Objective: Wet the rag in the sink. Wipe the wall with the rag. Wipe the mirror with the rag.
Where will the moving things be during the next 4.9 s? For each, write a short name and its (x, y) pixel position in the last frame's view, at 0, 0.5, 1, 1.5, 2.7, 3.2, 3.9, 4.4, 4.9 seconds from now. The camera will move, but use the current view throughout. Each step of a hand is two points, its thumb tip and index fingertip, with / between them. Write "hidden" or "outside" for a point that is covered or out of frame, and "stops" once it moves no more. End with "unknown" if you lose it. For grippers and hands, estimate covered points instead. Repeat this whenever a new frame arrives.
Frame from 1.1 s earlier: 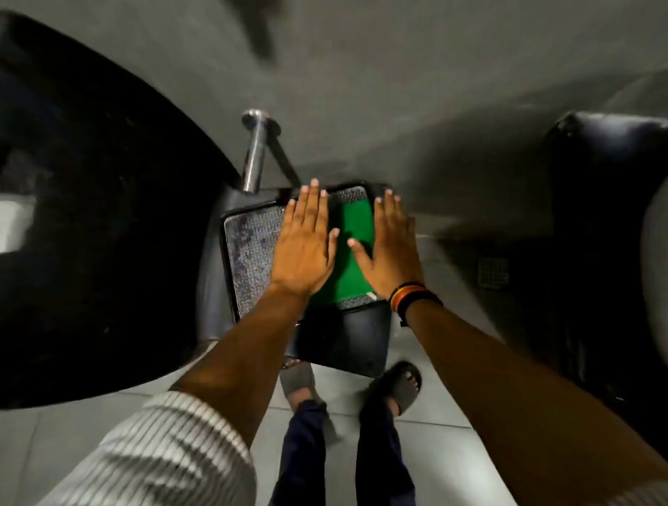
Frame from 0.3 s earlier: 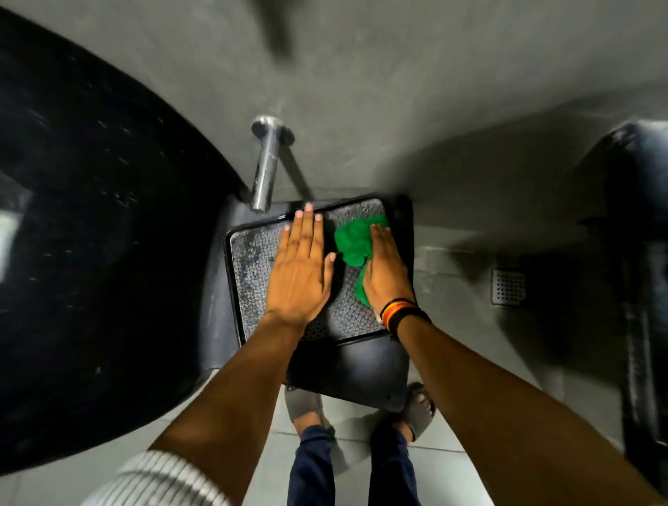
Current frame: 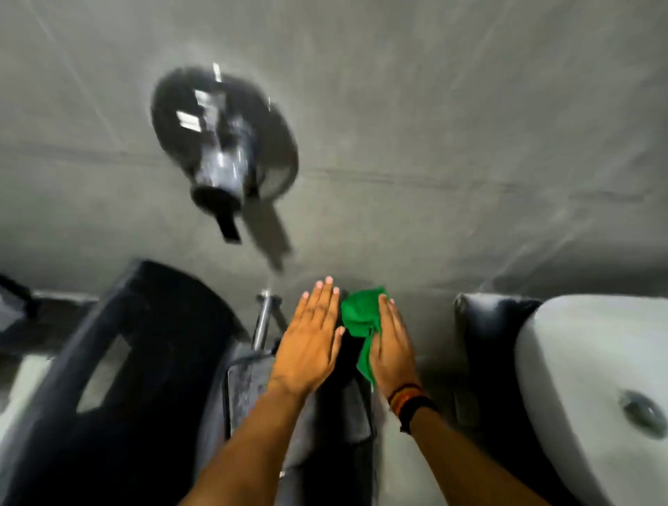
green rag: (364, 321) hidden hidden outside hidden hidden outside outside hidden

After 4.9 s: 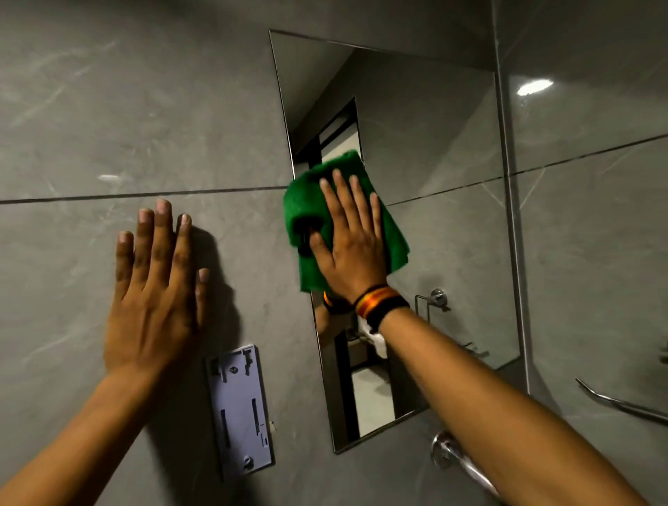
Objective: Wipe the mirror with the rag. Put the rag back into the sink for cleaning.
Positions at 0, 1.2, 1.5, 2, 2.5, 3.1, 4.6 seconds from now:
green rag: (339, 219) (482, 283) (489, 338) (343, 406) (217, 351) (116, 315) outside
left hand: (201, 269)/(173, 211) (204, 275)/(175, 213) (203, 272)/(177, 214) (217, 290)/(191, 238) (116, 376)/(80, 304) (6, 393)/outside outside
right hand: (312, 230)/(328, 182) (480, 282)/(503, 270) (485, 337)/(507, 330) (345, 426)/(327, 374) (229, 378)/(204, 307) (138, 345)/(108, 261) outside

